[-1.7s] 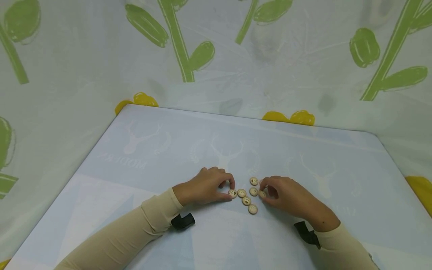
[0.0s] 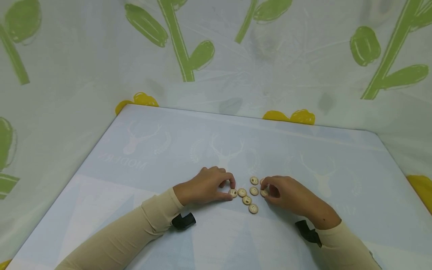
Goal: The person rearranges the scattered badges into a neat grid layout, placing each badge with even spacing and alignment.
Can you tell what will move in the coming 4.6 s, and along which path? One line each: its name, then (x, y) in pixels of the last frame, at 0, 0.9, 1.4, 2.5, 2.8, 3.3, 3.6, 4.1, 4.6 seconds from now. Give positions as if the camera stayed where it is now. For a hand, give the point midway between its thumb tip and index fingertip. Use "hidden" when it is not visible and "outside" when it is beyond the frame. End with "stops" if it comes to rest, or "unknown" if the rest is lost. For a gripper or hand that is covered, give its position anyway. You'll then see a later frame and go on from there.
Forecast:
right hand: (262, 195) (261, 196) (259, 199) (250, 212) stops

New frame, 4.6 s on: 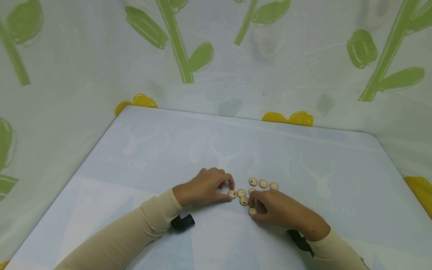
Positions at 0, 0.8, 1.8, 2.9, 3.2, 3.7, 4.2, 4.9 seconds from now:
round wooden badge: (252, 211) (256, 208) (268, 197) (274, 197) (274, 197) (274, 198) (275, 197) (274, 194)
right hand: (250, 214) (255, 209) (267, 199) (273, 199) (273, 198) (272, 199) (273, 199) (270, 194)

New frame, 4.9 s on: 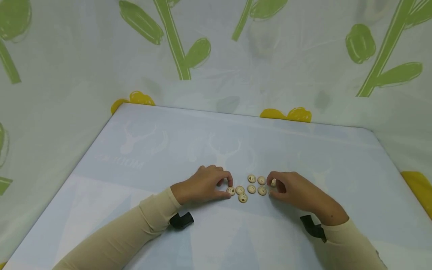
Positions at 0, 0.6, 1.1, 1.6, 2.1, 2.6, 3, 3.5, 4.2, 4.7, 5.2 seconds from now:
round wooden badge with dark mark: (243, 198) (243, 198) (243, 198) (243, 198) (242, 199) (243, 200) (243, 202) (245, 205) (254, 200) (265, 202) (269, 203)
right hand: (268, 192) (258, 192) (250, 197) (244, 200) (241, 203) (242, 204) (242, 206) (244, 208) (252, 204) (263, 204) (268, 206)

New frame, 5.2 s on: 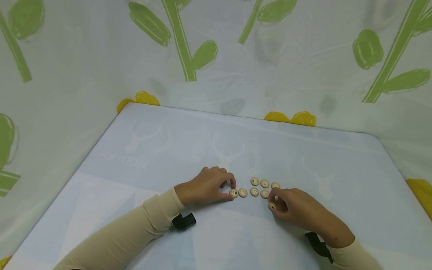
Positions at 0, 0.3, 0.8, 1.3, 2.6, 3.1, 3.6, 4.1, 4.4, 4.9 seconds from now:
right hand: (271, 209) (273, 210) (276, 210) (276, 211) (271, 199) (262, 196) (251, 193) (246, 193) (243, 196) (243, 199)

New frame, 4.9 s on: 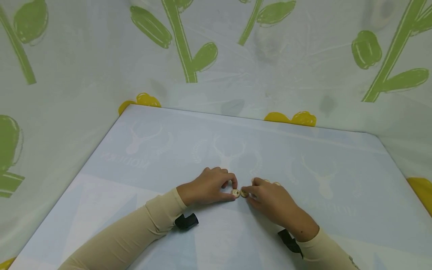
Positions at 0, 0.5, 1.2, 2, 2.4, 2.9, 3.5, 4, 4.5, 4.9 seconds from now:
round wooden badge: (244, 194) (244, 196) (245, 201) (257, 200) (264, 202) stops
right hand: (244, 198) (244, 202) (246, 204) (257, 201) (264, 204) (266, 205) stops

